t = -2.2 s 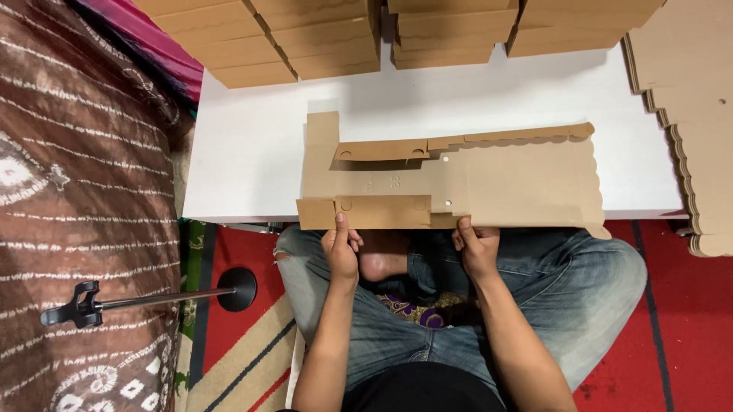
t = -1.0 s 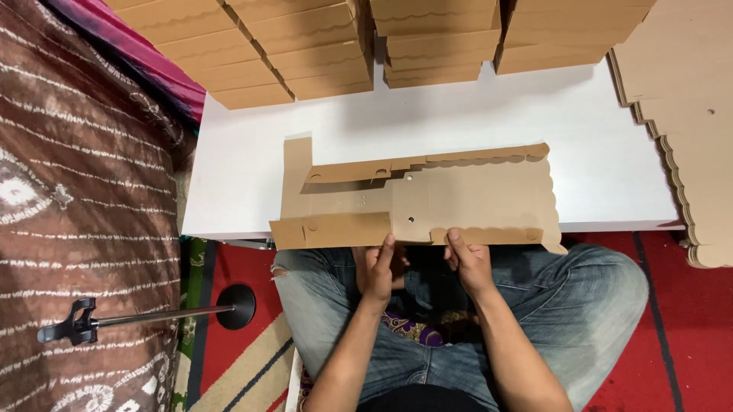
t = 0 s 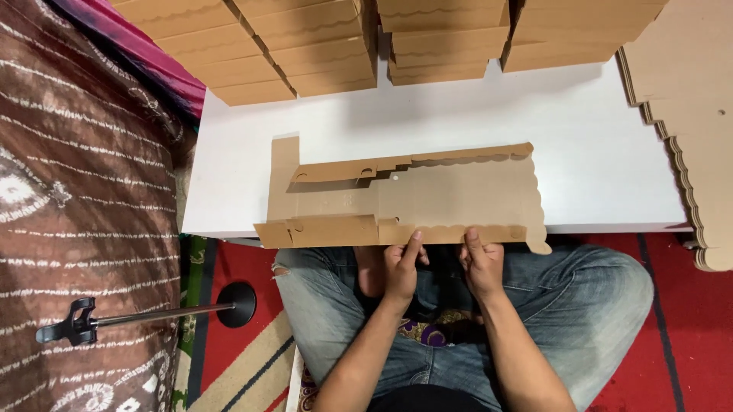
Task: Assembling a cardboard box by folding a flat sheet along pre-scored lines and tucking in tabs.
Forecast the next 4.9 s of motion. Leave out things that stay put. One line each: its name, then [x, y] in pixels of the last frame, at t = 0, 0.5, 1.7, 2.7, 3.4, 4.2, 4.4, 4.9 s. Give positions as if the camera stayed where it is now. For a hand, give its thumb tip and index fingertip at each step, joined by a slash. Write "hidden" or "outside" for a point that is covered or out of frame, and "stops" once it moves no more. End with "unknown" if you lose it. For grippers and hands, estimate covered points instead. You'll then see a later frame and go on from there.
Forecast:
partly folded brown cardboard box blank: [403, 199] [392, 199] [372, 202] [375, 204] [375, 203] [370, 206] [365, 205] [357, 205]
left hand: [419, 230]/[423, 257] [415, 230]/[421, 257] [437, 232]/[438, 258] [433, 233]/[435, 261] [430, 232]/[434, 262] [438, 236]/[433, 259] [431, 234]/[426, 257] [436, 236]/[435, 260]
right hand: [471, 227]/[459, 257] [469, 227]/[453, 257] [458, 228]/[446, 257] [450, 232]/[444, 262] [448, 232]/[443, 264] [452, 235]/[435, 265] [453, 221]/[439, 251] [458, 233]/[438, 261]

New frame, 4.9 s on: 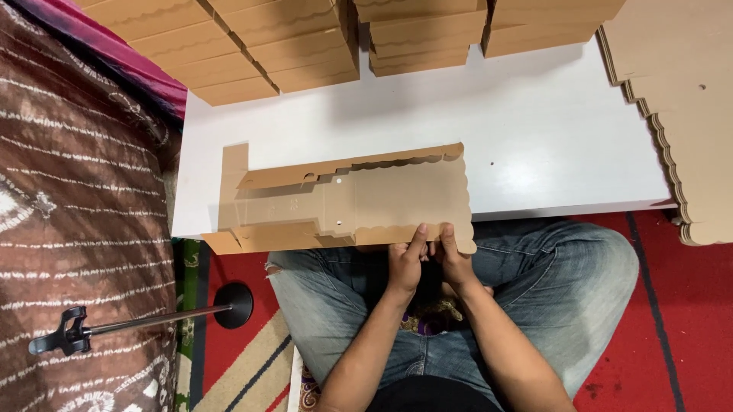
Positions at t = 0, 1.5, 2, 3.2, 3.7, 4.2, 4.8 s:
partly folded brown cardboard box blank: [345, 200] [393, 197] [394, 197] [384, 201] [386, 203] [376, 203] [389, 209]
left hand: [424, 226]/[424, 250] [423, 227]/[426, 255] [422, 227]/[425, 254] [413, 230]/[413, 259] [417, 230]/[414, 256] [406, 232]/[407, 251] [424, 237]/[424, 258]
right hand: [447, 222]/[429, 252] [444, 227]/[440, 252] [440, 223]/[436, 254] [495, 215]/[475, 243] [492, 216]/[471, 245] [480, 215]/[467, 242] [454, 222]/[451, 249]

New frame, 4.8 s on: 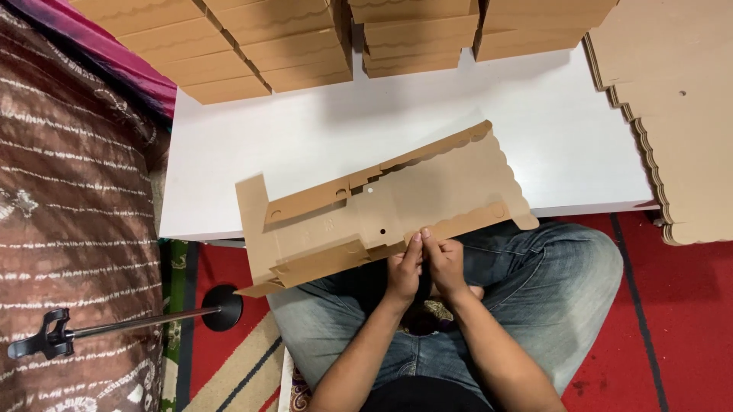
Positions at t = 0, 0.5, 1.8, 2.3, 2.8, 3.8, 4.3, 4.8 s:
partly folded brown cardboard box blank: [383, 208] [383, 207] [372, 206] [368, 209] [374, 209] [411, 197] [418, 198] [444, 193]
left hand: [417, 236]/[417, 257] [418, 237]/[420, 253] [407, 232]/[405, 251] [403, 236]/[403, 247] [411, 237]/[404, 257] [402, 238]/[399, 257] [414, 236]/[408, 264] [417, 236]/[415, 266]
right hand: [446, 221]/[443, 248] [449, 222]/[445, 251] [486, 208]/[473, 239] [476, 211]/[470, 240] [479, 212]/[470, 237] [486, 211]/[479, 231] [458, 220]/[449, 250] [445, 226]/[443, 256]

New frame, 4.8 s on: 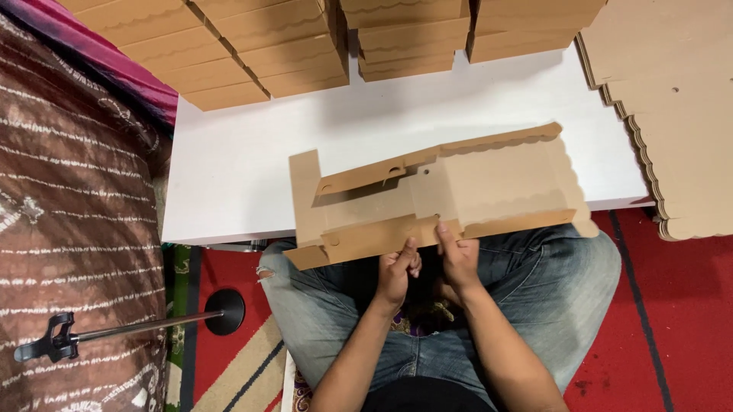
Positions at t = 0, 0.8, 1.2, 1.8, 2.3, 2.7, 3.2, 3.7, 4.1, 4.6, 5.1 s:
partly folded brown cardboard box blank: [439, 193] [473, 189] [489, 182] [495, 181] [494, 182] [480, 186] [449, 182] [431, 185] [431, 188] [404, 191] [369, 188]
left hand: [413, 237]/[411, 266] [426, 242]/[424, 273] [409, 233]/[410, 267] [405, 242]/[409, 273] [391, 250]/[394, 269] [359, 248]/[366, 276] [321, 247]/[345, 273] [306, 249]/[327, 271] [311, 252]/[324, 275] [270, 241]/[289, 259] [241, 232]/[251, 249]
right hand: [441, 226]/[439, 256] [438, 227]/[441, 257] [443, 223]/[442, 257] [421, 237]/[426, 269] [418, 236]/[425, 266] [403, 238]/[417, 264] [428, 227]/[436, 248] [448, 213]/[446, 239] [452, 214]/[451, 234] [479, 204]/[462, 233] [475, 212]/[483, 215]

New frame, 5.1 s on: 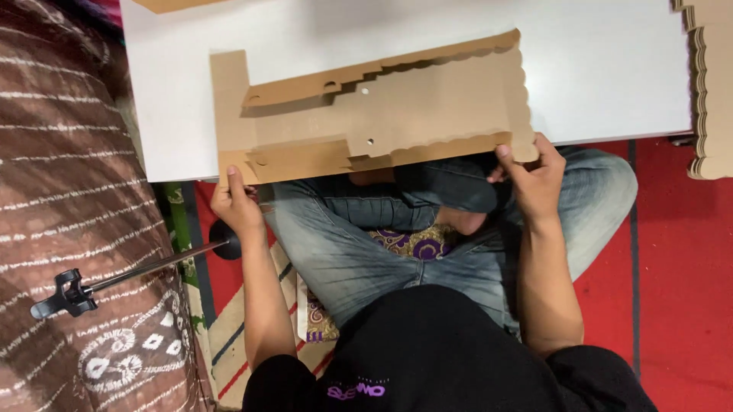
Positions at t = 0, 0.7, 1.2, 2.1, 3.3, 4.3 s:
partly folded brown cardboard box blank: [374, 117] [338, 109] [312, 96] [316, 96] stops
left hand: [230, 170]/[245, 188] [384, 118]/[378, 103] unknown
right hand: [498, 146]/[507, 149] [489, 133]/[496, 124] [447, 99]/[454, 94] [453, 102]/[460, 100] [453, 101]/[460, 80] [453, 104]/[459, 78]

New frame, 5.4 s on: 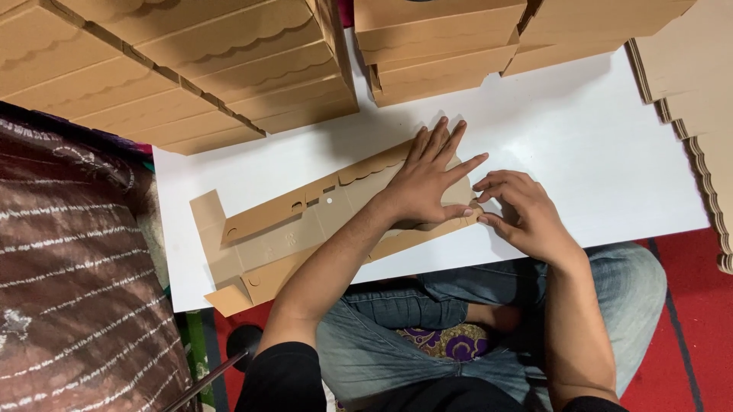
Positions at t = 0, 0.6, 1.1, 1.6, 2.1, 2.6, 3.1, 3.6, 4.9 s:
right hand: [477, 220]/[477, 202] [480, 219]/[484, 208] [482, 246]/[472, 218] [462, 247]/[476, 212] [464, 246]/[471, 219] [463, 247]/[467, 222] [437, 255]/[440, 241] [438, 251]/[437, 243] [464, 237]/[465, 232]

